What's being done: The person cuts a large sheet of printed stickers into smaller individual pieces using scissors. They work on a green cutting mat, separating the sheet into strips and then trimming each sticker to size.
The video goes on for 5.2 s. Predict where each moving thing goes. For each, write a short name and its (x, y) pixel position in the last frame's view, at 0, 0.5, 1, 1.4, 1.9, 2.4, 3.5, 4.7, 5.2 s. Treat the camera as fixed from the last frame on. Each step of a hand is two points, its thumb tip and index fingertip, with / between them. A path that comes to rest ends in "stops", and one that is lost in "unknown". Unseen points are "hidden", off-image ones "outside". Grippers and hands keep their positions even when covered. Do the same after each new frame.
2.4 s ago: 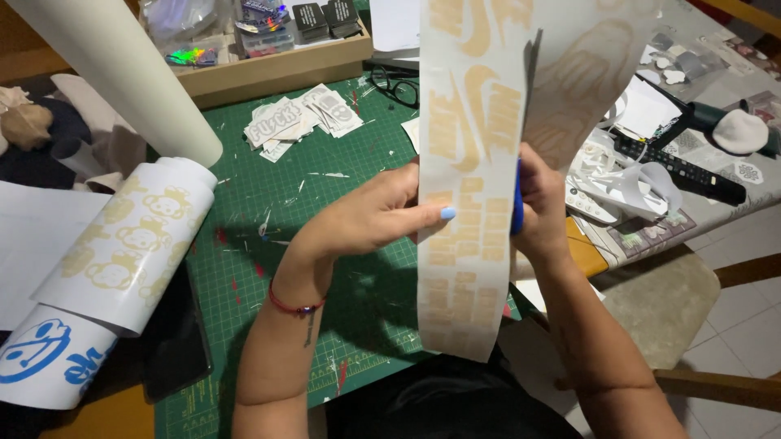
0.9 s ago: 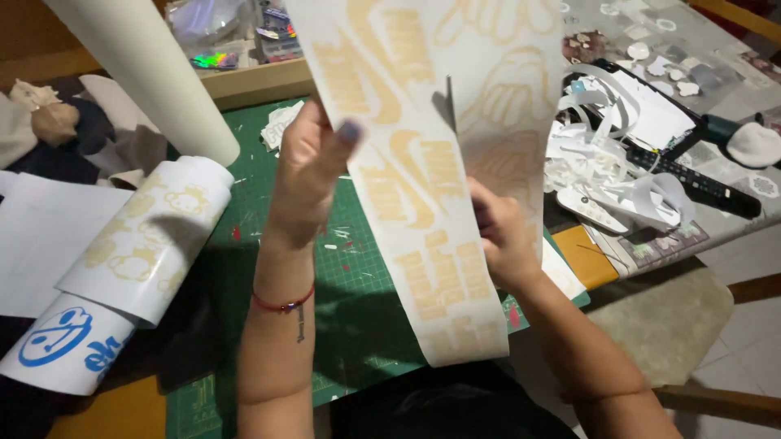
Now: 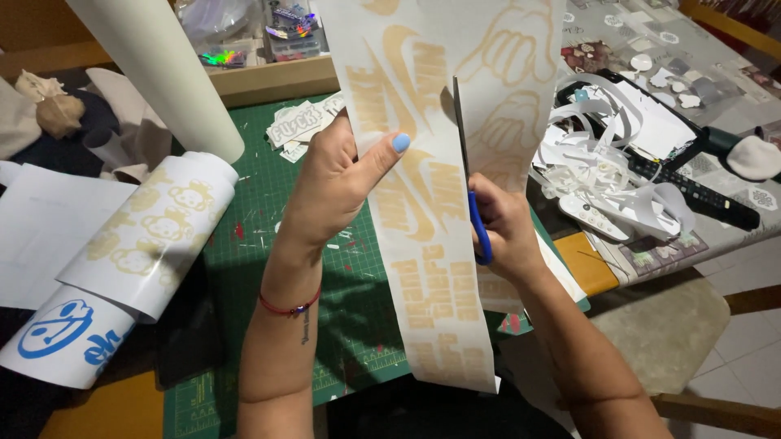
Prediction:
blue-handled scissors: (469, 183) (478, 171) (486, 158) (492, 145) (497, 139) (505, 135) (531, 128) (530, 104) (525, 78)
sticker strip with Nike logos and lettering: (415, 189) (428, 195) (438, 194) (441, 201) (443, 200) (450, 199) (473, 192) (474, 191) (470, 181)
sticker strip with cartoon hands and blocks: (509, 110) (525, 103) (536, 96) (552, 91) (558, 90) (561, 89) (590, 77) (582, 73) (575, 71)
left hand: (397, 145)/(400, 127) (419, 146)/(426, 133) (436, 153)/(440, 143) (447, 161)/(453, 149) (446, 172)/(454, 167) (447, 184)/(453, 187) (477, 197)/(484, 180) (466, 185)/(464, 191) (459, 176)/(467, 161)
right hand: (443, 222)/(454, 208) (445, 208)/(453, 191) (444, 193)/(454, 180) (455, 186)/(464, 171) (462, 179)/(470, 164) (468, 176)/(472, 158) (483, 157)/(489, 133) (499, 127)/(495, 105) (502, 108)/(498, 95)

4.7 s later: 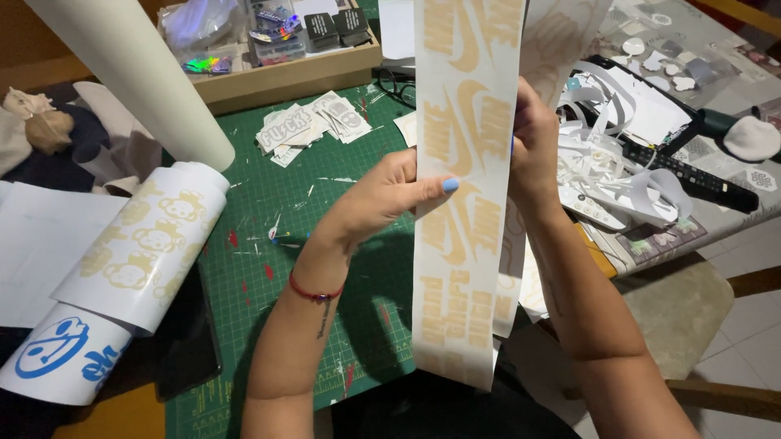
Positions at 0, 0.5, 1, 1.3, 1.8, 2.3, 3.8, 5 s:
blue-handled scissors: (515, 98) (510, 71) (493, 69) (484, 65) (441, 158) (482, 149) (325, 277) (402, 358)
sticker strip with Nike logos and lettering: (463, 189) (458, 179) (368, 163) (325, 151) (326, 126) (296, 116) (421, 215) (401, 220)
sticker strip with cartoon hands and blocks: (555, 67) (550, 65) (497, 170) (497, 217) stops
left hand: (454, 184)/(452, 190) (446, 175)/(455, 159) (341, 124)/(338, 93) (289, 111)/(277, 78) (278, 88)/(267, 60) (209, 91)/(185, 70) (317, 318)/(311, 292) (305, 306)/(300, 279)
right hand: (485, 123)/(480, 100) (488, 102)/(483, 90) (476, 74)/(478, 75) (462, 89)/(467, 75) (432, 210)/(409, 181) (464, 191)/(460, 165) (366, 275)/(316, 248) (401, 390)/(418, 387)

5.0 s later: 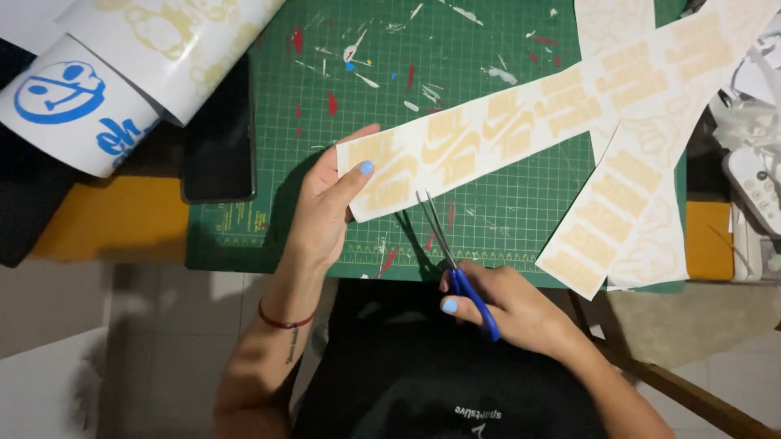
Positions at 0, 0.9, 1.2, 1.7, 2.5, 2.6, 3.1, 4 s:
blue-handled scissors: (453, 267) (445, 256) (450, 257) (451, 257) (450, 245) (450, 244) (446, 241) (442, 281)
sticker strip with Nike logos and lettering: (537, 107) (523, 137) (523, 138) (524, 137) (530, 140) (529, 140) (549, 136) (574, 134)
square Nike sticker piece: hidden hidden hidden hidden hidden hidden (386, 210) (394, 82)
left hand: (369, 168)/(371, 130) (372, 189)/(377, 149) (373, 189)/(379, 151) (374, 191)/(380, 151) (380, 205)/(391, 163) (380, 206)/(392, 165) (366, 208)/(376, 165) (381, 92)/(406, 71)
right hand: (442, 300)/(456, 300) (429, 299)/(436, 284) (434, 300)/(443, 289) (435, 299)/(442, 295) (432, 283)/(443, 288) (432, 281)/(442, 285) (430, 277)/(441, 280) (437, 330)/(439, 314)

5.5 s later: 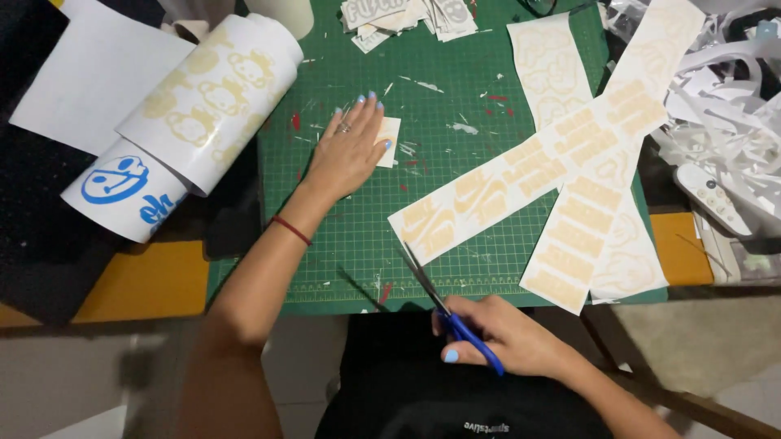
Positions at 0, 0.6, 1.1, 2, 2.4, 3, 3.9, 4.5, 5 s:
blue-handled scissors: (445, 311) (526, 225) (487, 210) (528, 195) (519, 208) (462, 268) (461, 293) (449, 283) (451, 287)
sticker strip with Nike logos and lettering: (535, 167) (531, 169) (526, 167) (519, 175) (527, 168) (471, 208) (492, 161) (487, 184) (488, 186)
left hand: (387, 144)/(380, 109) (453, 238)/(451, 227) (451, 247)/(447, 181) (457, 243)/(461, 204) (429, 229)/(428, 165) (356, 318)/(379, 342) (383, 226)/(389, 205) (389, 247)/(404, 237) (389, 250)/(404, 239)
right hand: (441, 352)/(439, 338) (484, 254)/(484, 224) (461, 232)/(489, 200) (494, 211)/(514, 197) (487, 223)/(508, 200) (439, 305)/(443, 259) (452, 325)/(458, 321) (439, 319)/(449, 312) (440, 322)/(445, 318)

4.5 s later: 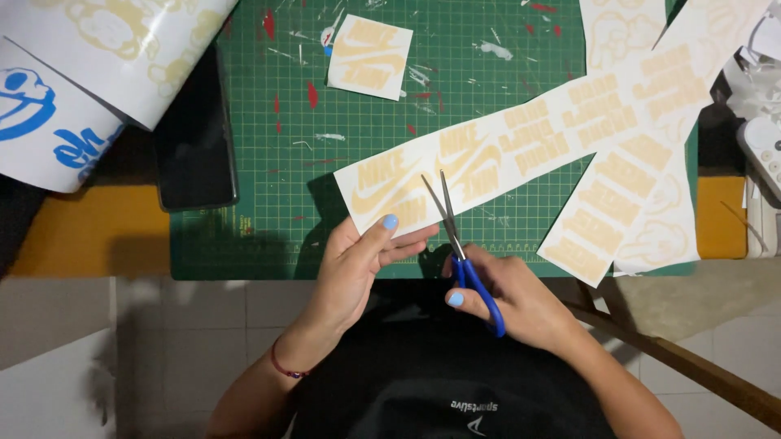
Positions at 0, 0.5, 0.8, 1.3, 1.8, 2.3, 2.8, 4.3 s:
blue-handled scissors: (459, 252) (461, 256) (461, 255) (460, 248) (462, 245) (456, 248) (474, 252) (542, 308)
sticker strip with Nike logos and lettering: (525, 138) (525, 139) (528, 138) (535, 158) (538, 158) (577, 146) (577, 146) (507, 175)
square Nike sticker piece: hidden hidden hidden hidden (406, 217) (360, 176) (343, 129) (327, 125)
left hand: (393, 215)/(411, 198) (393, 218)/(411, 201) (394, 223)/(408, 189) (402, 240)/(419, 212) (409, 246)/(429, 229) (358, 209)/(344, 169) (343, 131)/(333, 82) (409, 269)/(413, 258)
right hand: (445, 295)/(456, 283) (445, 297)/(451, 289) (445, 295)/(460, 293) (443, 286)/(453, 287) (439, 281)/(447, 281) (440, 283)/(443, 285) (454, 293)/(455, 286) (547, 350)/(547, 343)

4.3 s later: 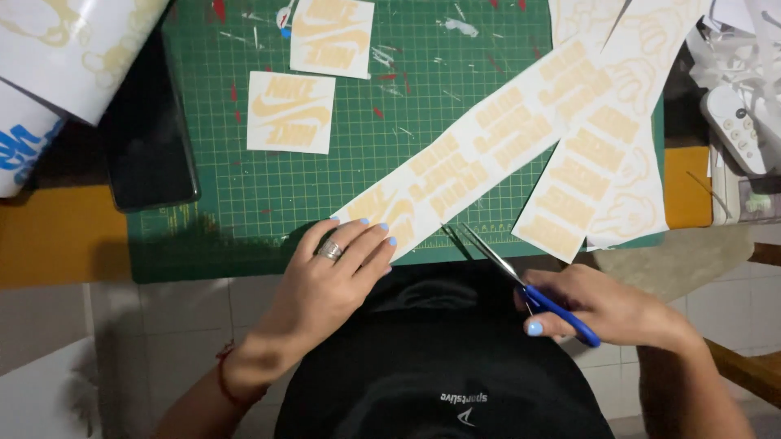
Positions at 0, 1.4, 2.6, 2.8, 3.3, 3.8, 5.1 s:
blue-handled scissors: (522, 287) (461, 252) (465, 247) (464, 246) (457, 235) (459, 235) (549, 232)
sticker strip with Nike logos and lettering: (478, 152) (480, 138) (478, 136) (476, 140) (487, 143) (511, 119) (494, 126)
square Nike sticker piece: hidden hidden hidden hidden (396, 216) (395, 215) (294, 128)
left hand: (387, 255)/(390, 244) (388, 169)/(406, 172) (392, 170)/(411, 173) (384, 158)/(400, 167) (397, 172)/(387, 197) (397, 174)/(384, 202) (439, 284)/(445, 193)
right hand: (528, 327)/(529, 320) (451, 302)/(456, 270) (453, 290)/(463, 279) (453, 289)/(460, 280) (442, 284)/(454, 270) (445, 281)/(454, 270) (534, 266)/(538, 271)

